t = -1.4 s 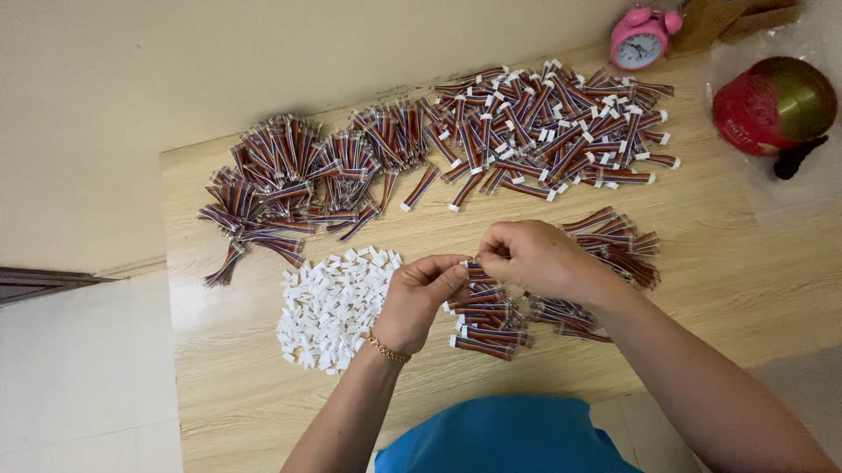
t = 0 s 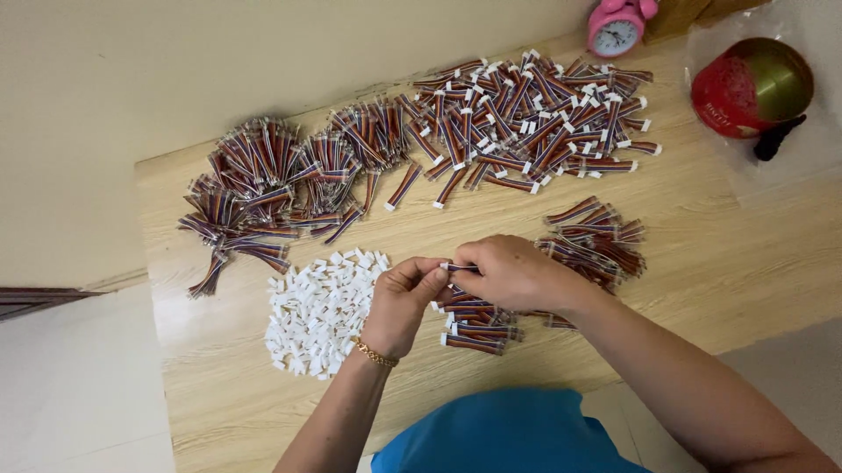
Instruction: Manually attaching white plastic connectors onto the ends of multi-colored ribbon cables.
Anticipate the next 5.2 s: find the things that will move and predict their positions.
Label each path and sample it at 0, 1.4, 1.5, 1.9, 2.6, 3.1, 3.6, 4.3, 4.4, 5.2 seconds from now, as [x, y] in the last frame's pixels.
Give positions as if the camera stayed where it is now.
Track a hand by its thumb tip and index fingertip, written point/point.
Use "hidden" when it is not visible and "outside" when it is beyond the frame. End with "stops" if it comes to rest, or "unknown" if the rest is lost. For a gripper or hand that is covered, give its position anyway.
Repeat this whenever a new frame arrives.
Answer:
white plastic connector: [443, 267] hidden hidden hidden hidden hidden hidden [427, 274] stops
multi-colored ribbon cable: hidden [556, 187] [543, 191] [491, 225] [479, 252] [474, 271] [468, 271] [468, 278] [471, 277] [471, 265]
left hand: [443, 273]/[446, 265] [452, 265]/[445, 244] [482, 253]/[471, 225] [476, 243]/[483, 240] [457, 274]/[463, 275] [458, 286]/[459, 285] [457, 287]/[462, 283] [397, 259]/[400, 244] [371, 252]/[370, 246] [393, 261]/[388, 258]
right hand: [465, 278]/[473, 286] [579, 184]/[582, 181] [569, 188]/[582, 147] [503, 232]/[500, 203] [503, 228]/[483, 197] [492, 265]/[501, 271] [479, 265]/[488, 283] [472, 288]/[477, 293] [474, 285]/[477, 297] [471, 278]/[474, 286]

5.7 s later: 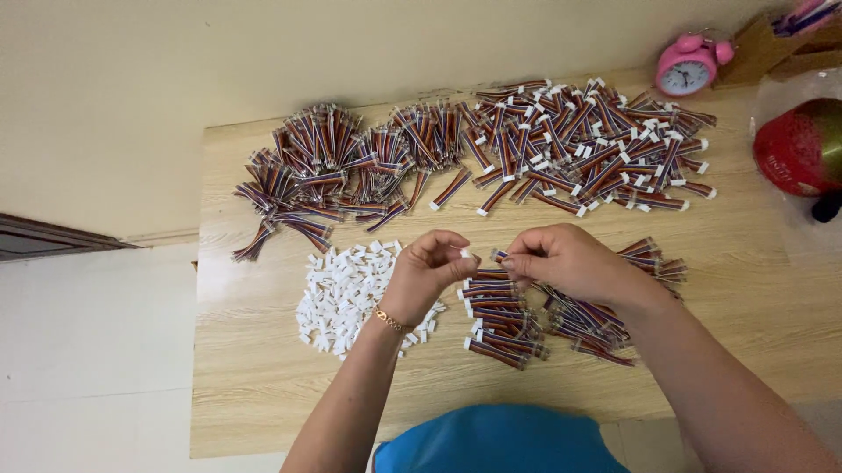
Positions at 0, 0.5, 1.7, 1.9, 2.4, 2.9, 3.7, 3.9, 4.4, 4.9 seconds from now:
white plastic connector: [466, 254] [484, 263] stops
left hand: [481, 265]/[469, 242] [478, 266]/[482, 246] stops
right hand: [510, 265]/[508, 274] [510, 284]/[516, 296] [514, 280]/[523, 286] [515, 277]/[522, 293] [516, 279]/[525, 297] [519, 275]/[524, 292] [518, 276]/[525, 288] [519, 270]/[522, 290] [518, 273]/[525, 291] [513, 273]/[518, 289]

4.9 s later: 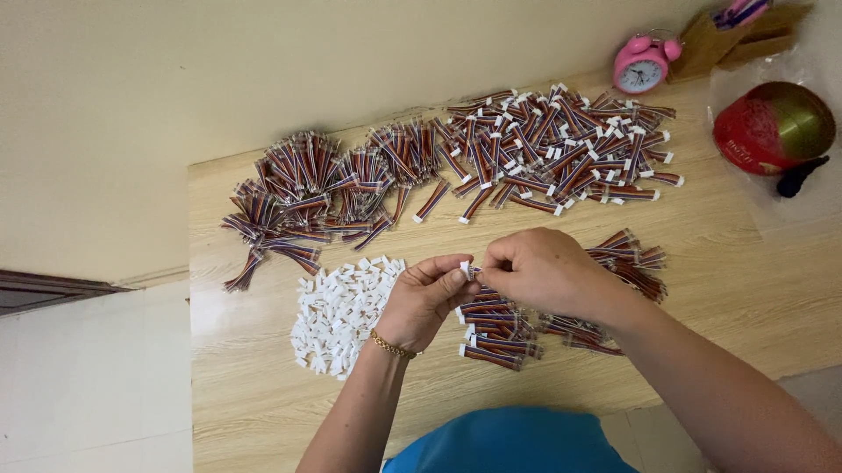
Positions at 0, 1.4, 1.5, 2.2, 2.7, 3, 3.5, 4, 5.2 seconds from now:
right hand: [489, 276]/[496, 292] [483, 268]/[487, 278] [482, 268]/[488, 276] [485, 266]/[487, 273] [486, 265]/[487, 273] [488, 265]/[494, 276] [486, 266]/[490, 272] [484, 270]/[489, 280] [493, 264]/[494, 278]

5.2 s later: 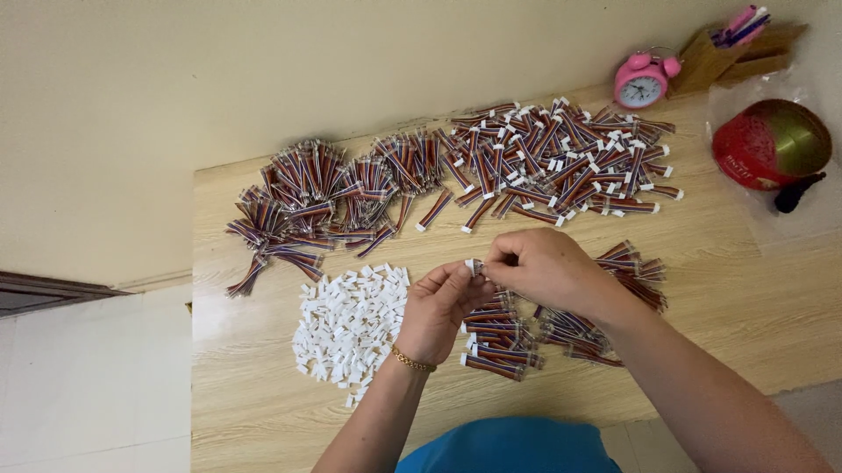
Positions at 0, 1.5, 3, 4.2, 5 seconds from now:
white plastic connector: [470, 265] [469, 266] [469, 269] [468, 272] [476, 282]
left hand: [461, 269]/[469, 267] [464, 270]/[476, 266] [469, 275]/[479, 271] [469, 280]/[472, 268] [477, 289]/[480, 278]

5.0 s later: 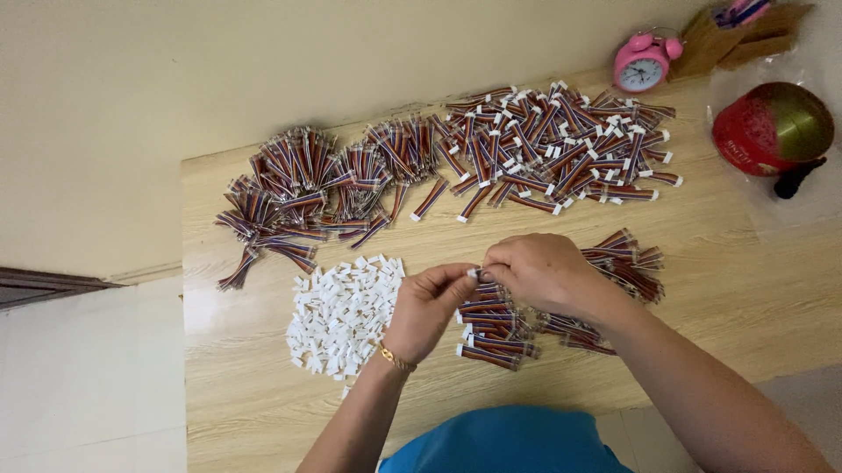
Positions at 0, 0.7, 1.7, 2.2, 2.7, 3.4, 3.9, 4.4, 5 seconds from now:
multi-colored ribbon cable: [484, 273] [485, 269] [476, 276] [479, 254] [479, 254] [459, 256] hidden hidden hidden
white plastic connector: [472, 273] [468, 266] [466, 276] [452, 255] [452, 255] [441, 258] hidden hidden hidden
bunch of ribbon cables with connectors: [492, 326] [492, 326] [492, 326] [492, 326] [492, 326] [481, 295] [464, 299] [476, 266] [483, 188]
left hand: [473, 281]/[476, 270] [463, 274]/[469, 262] [468, 281]/[470, 275] [443, 286]/[436, 263] [471, 323]/[463, 286] [471, 332]/[471, 292] [458, 337]/[441, 289] [453, 326]/[428, 289] [466, 285]/[467, 270]
right hand: [493, 269]/[501, 282] [494, 275]/[496, 280] [487, 273]/[488, 288] [627, 268]/[634, 266] [537, 310]/[541, 283] [482, 296]/[465, 248] [482, 296]/[464, 270] [486, 286]/[483, 257] [504, 198]/[494, 146]

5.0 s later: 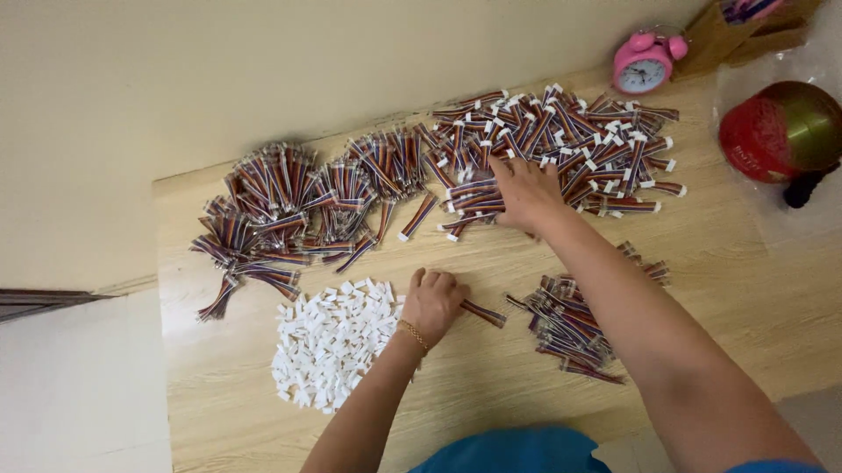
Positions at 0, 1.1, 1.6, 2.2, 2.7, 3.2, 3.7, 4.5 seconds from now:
ribbon cable with white connector: [479, 311] [490, 235] stops
multi-colored ribbon cable: hidden [516, 270] [518, 298] [509, 306] [490, 332] [499, 311] [504, 309] [517, 313]
left hand: [462, 305]/[463, 290] [474, 252]/[472, 236] [504, 291]/[499, 285] [495, 327]/[502, 313] [500, 328]/[500, 327] [486, 329]/[496, 323] [489, 331]/[494, 332] [485, 335]/[491, 336]
right hand: [501, 215]/[490, 158] [607, 305]/[617, 281] [541, 322]/[538, 303] [518, 310]/[508, 274] [513, 321]/[501, 301] [517, 303]/[507, 291] [529, 305]/[513, 288] [537, 328]/[520, 290]

